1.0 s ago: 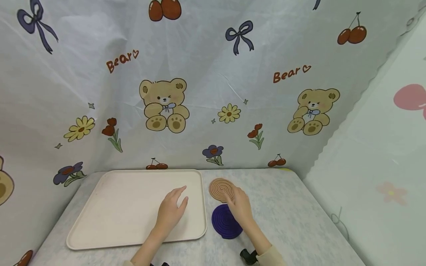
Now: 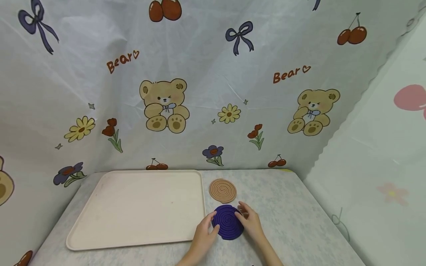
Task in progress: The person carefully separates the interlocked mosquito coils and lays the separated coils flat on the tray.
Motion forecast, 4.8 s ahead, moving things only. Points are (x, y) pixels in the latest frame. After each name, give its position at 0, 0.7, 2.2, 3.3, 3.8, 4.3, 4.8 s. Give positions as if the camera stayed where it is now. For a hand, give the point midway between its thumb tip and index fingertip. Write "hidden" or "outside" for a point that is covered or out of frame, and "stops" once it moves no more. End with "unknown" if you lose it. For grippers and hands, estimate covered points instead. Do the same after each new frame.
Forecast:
purple mosquito coil: (228, 222) (227, 222) (228, 222) (227, 219) (219, 209) (201, 196) (184, 188)
purple mosquito coil: (228, 222) (227, 222) (228, 222) (227, 219) (220, 209) (202, 196) (185, 188)
left hand: (220, 220) (218, 223) (225, 228) (217, 221) (205, 209) (188, 196) (169, 188)
right hand: (239, 208) (240, 211) (240, 211) (241, 208) (233, 198) (217, 186) (203, 178)

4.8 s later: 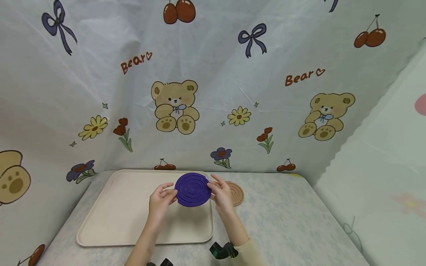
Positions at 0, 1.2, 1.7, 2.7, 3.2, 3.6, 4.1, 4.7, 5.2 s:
purple mosquito coil: (193, 190) (182, 187) (182, 186) (158, 182) (147, 185) stops
purple mosquito coil: (194, 190) (183, 185) (184, 184) (187, 182) (186, 182) (186, 184) stops
left hand: (177, 188) (166, 184) (165, 184) (144, 186) (135, 192) (135, 195) (135, 191) (133, 186) (132, 183)
right hand: (212, 180) (205, 181) (204, 181) (207, 179) (206, 180) (206, 181) (206, 182) (206, 184) (202, 184)

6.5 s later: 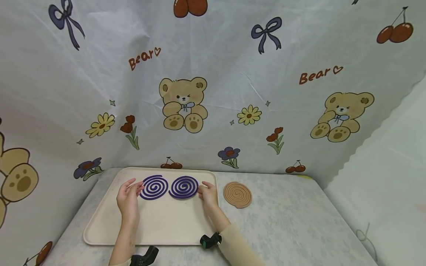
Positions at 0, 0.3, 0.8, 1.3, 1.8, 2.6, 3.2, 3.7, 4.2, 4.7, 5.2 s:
left hand: (137, 182) (138, 182) (149, 183) (162, 185) (191, 192) (230, 189) (230, 188) (231, 189) (233, 191) (231, 193) (224, 192)
right hand: (203, 185) (207, 185) (225, 182) (243, 183) (253, 185) (256, 188) (255, 188) (255, 190) (255, 189) (251, 189) (247, 188)

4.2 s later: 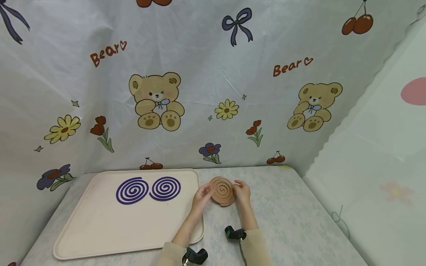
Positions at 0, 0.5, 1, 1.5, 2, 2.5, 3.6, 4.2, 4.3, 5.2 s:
tan mosquito coil: (222, 191) (219, 191) (214, 190) (201, 186) (189, 186) (177, 195) (174, 195) (173, 197) (173, 197) (165, 197)
tan mosquito coil: (222, 191) (219, 191) (214, 190) (201, 186) (189, 186) (177, 195) (174, 195) stops
left hand: (215, 187) (213, 189) (205, 189) (189, 183) (176, 182) (163, 191) (158, 191) (157, 191) (157, 191) (149, 190)
right hand: (237, 184) (233, 184) (229, 183) (221, 178) (211, 177) (201, 182) (200, 182) stops

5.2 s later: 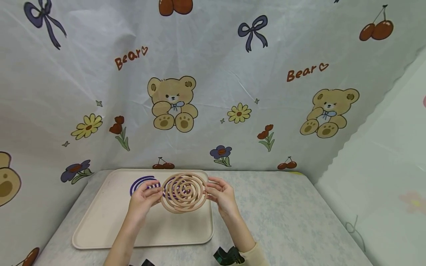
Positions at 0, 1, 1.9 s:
tan mosquito coil: (180, 194) (149, 207) (141, 216)
tan mosquito coil: (188, 192) (184, 196) (181, 201)
left hand: (162, 188) (137, 197) (127, 207)
right hand: (209, 184) (206, 187) (200, 193)

